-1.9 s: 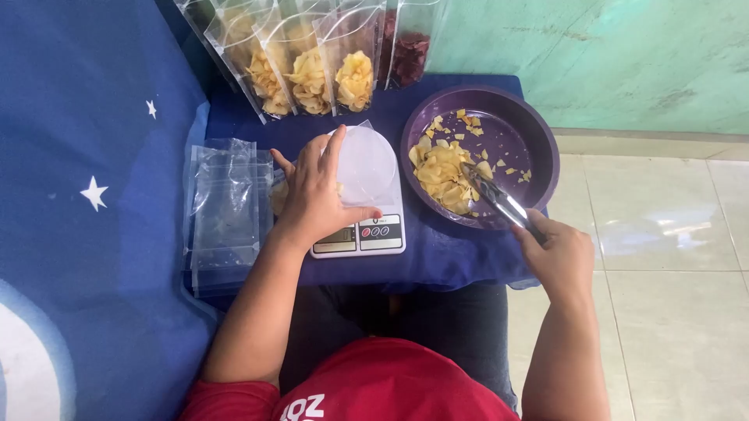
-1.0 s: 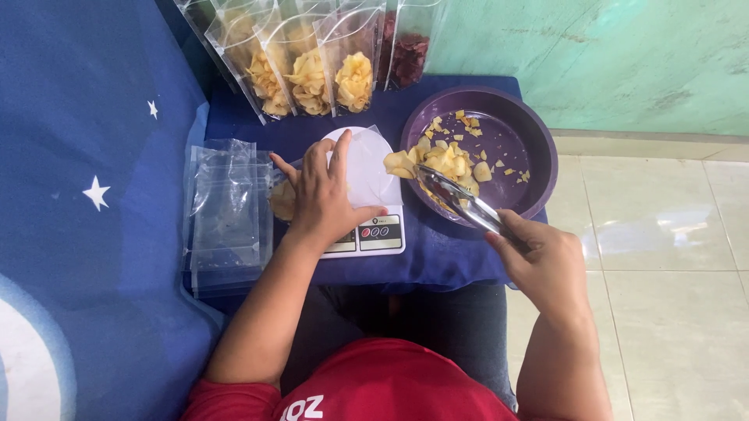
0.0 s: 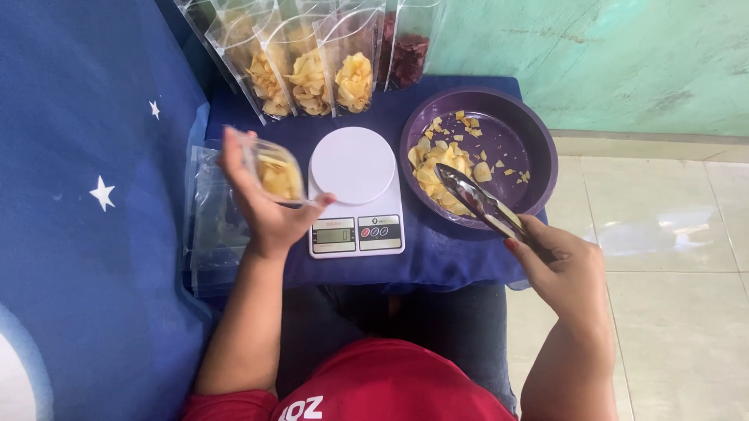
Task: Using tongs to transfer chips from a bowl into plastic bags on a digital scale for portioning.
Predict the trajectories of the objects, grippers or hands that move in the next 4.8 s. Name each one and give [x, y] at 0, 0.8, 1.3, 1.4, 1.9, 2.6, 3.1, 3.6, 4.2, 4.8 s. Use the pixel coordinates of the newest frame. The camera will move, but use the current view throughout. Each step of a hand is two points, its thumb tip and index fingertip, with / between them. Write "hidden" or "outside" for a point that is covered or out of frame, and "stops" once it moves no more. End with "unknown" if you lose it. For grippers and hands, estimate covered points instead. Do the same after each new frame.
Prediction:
metal tongs: [482, 202] [484, 196] [486, 213] [484, 212] [473, 206] [471, 202] [466, 199] [459, 192] [400, 181] [465, 179]
clear plastic pouch of yellow chips: [274, 171] [261, 175] [303, 175] [313, 176] [331, 187] [334, 188] [332, 186] [331, 185] [331, 189] [251, 160]
yellow chip: hidden hidden hidden hidden hidden hidden hidden [406, 163] [346, 186] hidden
left hand: [340, 194]/[227, 128] [295, 211]/[232, 120] [339, 229]/[289, 130] [349, 232]/[301, 129] [373, 229]/[338, 138] [376, 227]/[347, 141] [374, 227]/[348, 141] [372, 226]/[343, 140] [368, 225]/[333, 133] [229, 136]/[226, 118]
right hand: [505, 243]/[517, 221] [505, 231]/[519, 211] [503, 239]/[512, 214] [504, 239]/[511, 212] [498, 235]/[501, 213] [489, 231]/[499, 210] [489, 231]/[495, 213] [496, 226]/[500, 206] [448, 196]/[442, 186] [508, 206]/[511, 187]

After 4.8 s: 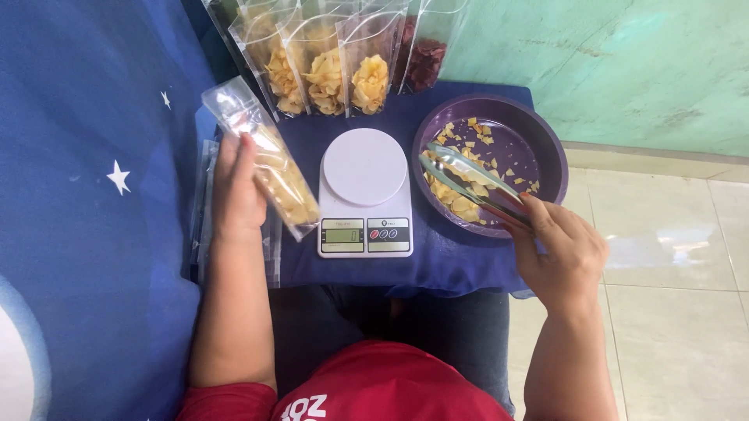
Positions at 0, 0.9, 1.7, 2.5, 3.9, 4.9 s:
metal tongs: [477, 186] [536, 184] [535, 176] [525, 179] stops
clear plastic pouch of yellow chips: [264, 157] [288, 175] [278, 159] [280, 159] [286, 162] [284, 152]
left hand: [246, 132]/[242, 114] [321, 205]/[271, 169] [312, 191]/[274, 173] [314, 193]/[273, 172] [320, 196]/[269, 168] [314, 190]/[280, 172]
right hand: [519, 214]/[524, 196] [523, 213]/[554, 196] [519, 206]/[543, 193] [515, 209]/[538, 195] stops

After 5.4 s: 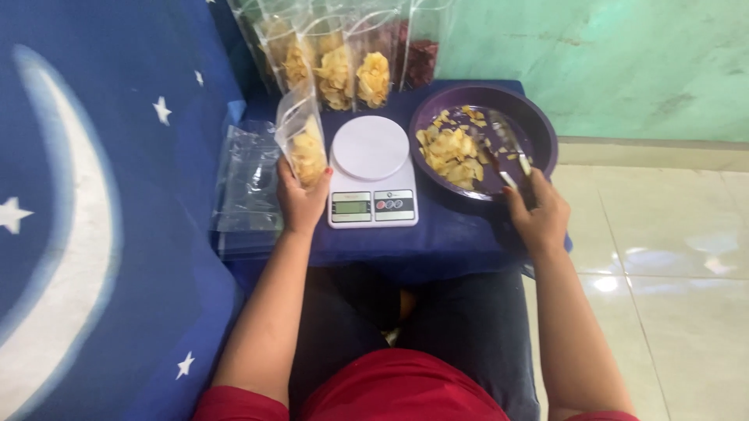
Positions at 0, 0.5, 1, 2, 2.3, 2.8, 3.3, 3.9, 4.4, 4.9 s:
metal tongs: [509, 152] [489, 189] [508, 160] [490, 168] [499, 165] [491, 130] [440, 130] [406, 111] [494, 134] [527, 189]
clear plastic pouch of yellow chips: [302, 136] [315, 135] [325, 139] [335, 141] [341, 142] [348, 145] [349, 147] [329, 142] [296, 129] [319, 136]
yellow chip: hidden hidden hidden hidden hidden [423, 118] [378, 134] hidden hidden hidden
left hand: [328, 171]/[290, 152] [330, 171]/[297, 152] [334, 172]/[305, 150] [333, 171]/[309, 148] [333, 171]/[312, 148] [332, 173]/[319, 150] [332, 178]/[320, 150] [332, 173]/[306, 150] [327, 164]/[293, 150] [329, 167]/[297, 148]
right hand: [505, 190]/[523, 175] [509, 219]/[523, 193] [540, 186]/[543, 167] [533, 167]/[532, 172] [542, 177]/[536, 169] [532, 142]/[534, 135] [515, 117]/[484, 122] [451, 116]/[449, 100] [520, 159]/[527, 136] [542, 217]/[554, 201]

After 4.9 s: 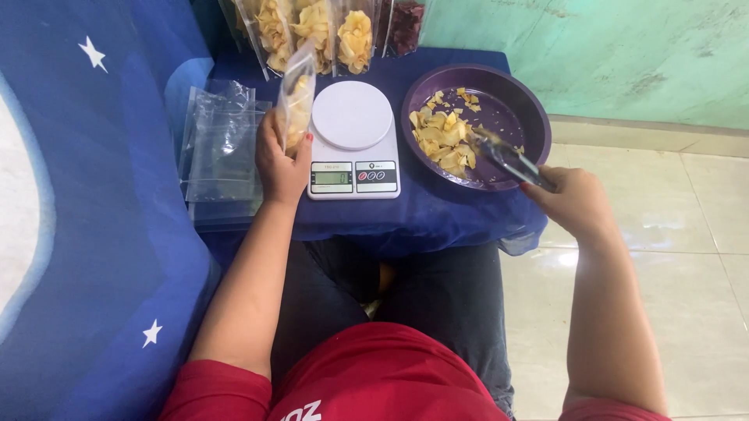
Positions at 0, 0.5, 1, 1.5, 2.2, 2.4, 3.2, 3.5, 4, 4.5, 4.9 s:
metal tongs: [511, 160] [493, 162] [493, 162] [488, 162] [484, 130] [462, 111] [419, 111] [424, 100] [485, 141] [479, 150] [488, 139]
clear plastic pouch of yellow chips: [297, 98] [305, 101] [318, 102] [325, 103] [325, 104] [327, 104] [318, 106] [311, 103] [257, 48] [286, 67] [314, 77]
round yellow chip: hidden hidden hidden hidden [445, 101] [418, 81] [360, 104] hidden hidden hidden hidden
left hand: [308, 134]/[273, 110] [306, 142]/[279, 109] [302, 139]/[285, 108] [305, 138]/[290, 109] [298, 136]/[291, 108] [297, 138]/[292, 110] [285, 133]/[283, 110] [288, 132]/[277, 109] [283, 94]/[247, 66] [297, 107]/[266, 78] [301, 110]/[282, 79]
right hand: [525, 188]/[537, 173] [511, 190]/[521, 176] [514, 190]/[520, 175] [510, 190]/[516, 177] [510, 168]/[513, 155] [497, 154]/[495, 138] [462, 132]/[460, 115] [468, 132]/[467, 113] [509, 161]/[507, 163] [499, 170]/[504, 153] [507, 165]/[515, 148]

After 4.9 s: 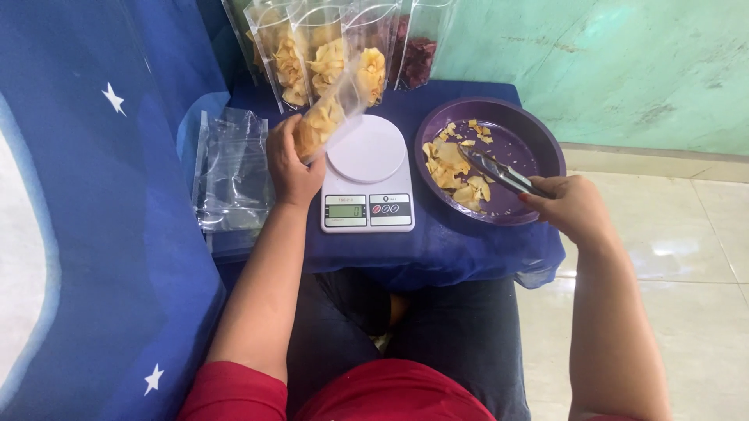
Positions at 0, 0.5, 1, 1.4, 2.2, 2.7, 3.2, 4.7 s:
metal tongs: [503, 173] [470, 121] [419, 124] [470, 143] [471, 179] [474, 180] [473, 179] [479, 188]
clear plastic pouch of yellow chips: [329, 112] [336, 116] [331, 112] [283, 105] [342, 101] stops
round yellow chip: hidden [410, 100] [356, 121] hidden hidden hidden hidden hidden
left hand: [315, 144]/[298, 116] [309, 150]/[303, 120] [306, 140]/[295, 117] [312, 138]/[269, 115] [323, 122]/[342, 115] [284, 136]/[311, 115] [273, 133]/[308, 124] [361, 157]/[340, 128]
right hand: [523, 200]/[531, 182] [504, 156]/[495, 140] [447, 156]/[458, 137] [485, 189]/[492, 171] [477, 215]/[492, 192] [478, 215]/[496, 192] [477, 213]/[494, 192] [467, 214]/[499, 187]

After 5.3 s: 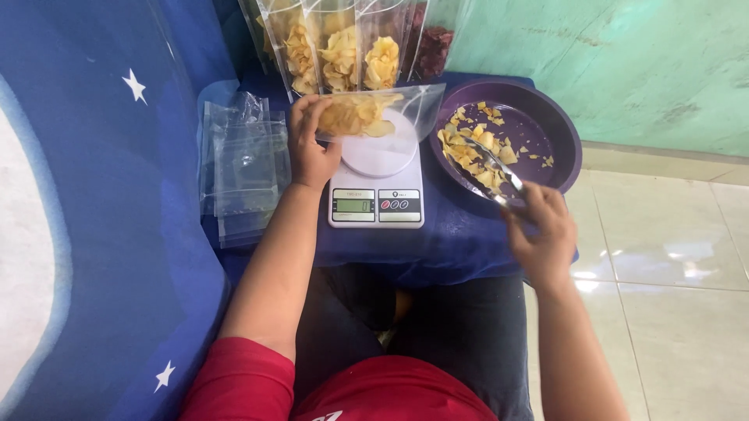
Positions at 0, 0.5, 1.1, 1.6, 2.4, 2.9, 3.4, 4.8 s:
metal tongs: [491, 173] [477, 154] [446, 144] [464, 139] [531, 168] [525, 181] stops
clear plastic pouch of yellow chips: [374, 115] [377, 123] [378, 127] [375, 124] [353, 85] [351, 90] [352, 90] [243, 77]
left hand: [337, 128]/[330, 101] [333, 129]/[335, 106] [335, 134]/[338, 109] [333, 132]/[334, 107] [360, 138]/[336, 111] [341, 131]/[327, 97] [319, 125]/[323, 94] [296, 105]/[260, 101]
right hand: [506, 209]/[520, 186] [512, 166]/[514, 152] [484, 135]/[482, 138] [516, 134]/[506, 137] [568, 186]/[566, 170] [539, 212]/[553, 194] [538, 214]/[551, 194] [531, 209]/[549, 194]

